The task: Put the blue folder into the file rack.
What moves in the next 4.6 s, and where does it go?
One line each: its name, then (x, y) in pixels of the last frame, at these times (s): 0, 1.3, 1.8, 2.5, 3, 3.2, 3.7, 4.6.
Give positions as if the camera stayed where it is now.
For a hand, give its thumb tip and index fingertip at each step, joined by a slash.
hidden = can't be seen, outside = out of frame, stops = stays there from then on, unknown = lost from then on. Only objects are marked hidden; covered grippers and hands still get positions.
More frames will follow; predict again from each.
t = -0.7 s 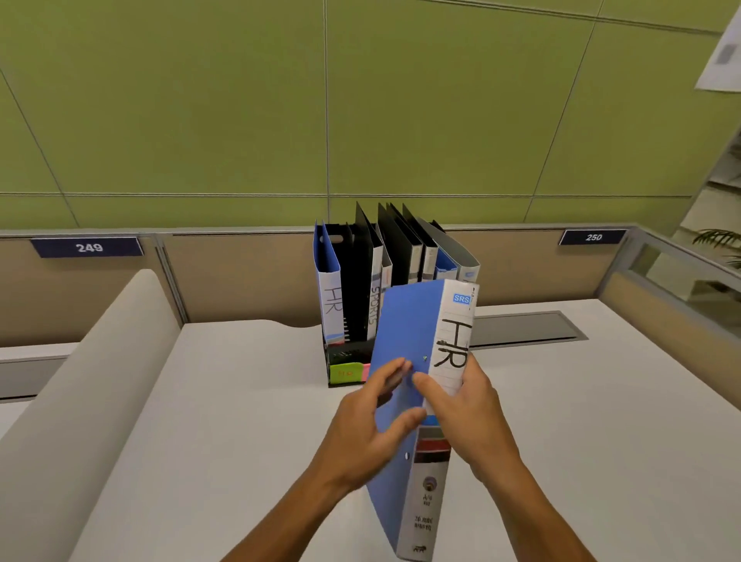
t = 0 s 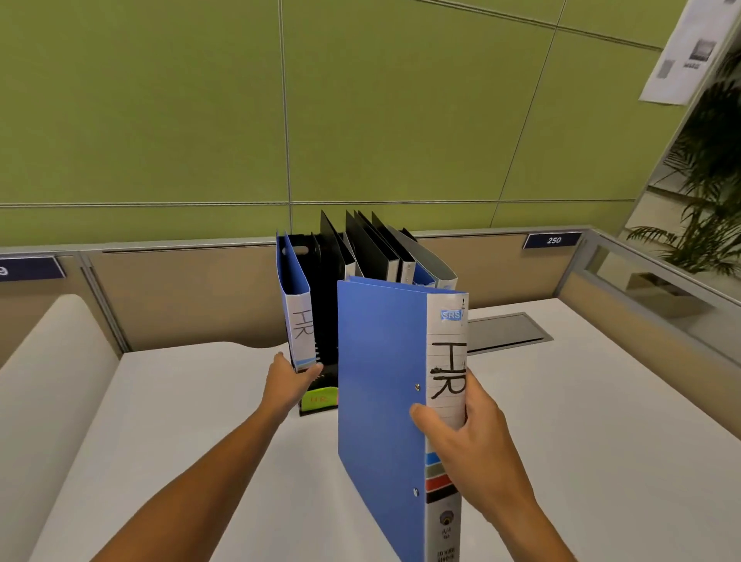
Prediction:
blue ring binder with bold HR label: (403, 417) (363, 327) (321, 272) (316, 259) (322, 261) (331, 260) (328, 253) (324, 282)
left hand: (321, 367)/(291, 357) (323, 362)/(300, 348) (316, 370)/(300, 352) (314, 367)/(297, 348) (315, 367)/(297, 347) (315, 367)/(297, 347) (310, 366)/(295, 346) (311, 370)/(294, 339)
right hand: (412, 405)/(431, 367) (369, 303)/(375, 278) (321, 260)/(328, 234) (306, 279)/(335, 259) (319, 282)/(343, 266) (329, 278)/(354, 264) (329, 274)/(344, 261) (315, 315)/(334, 296)

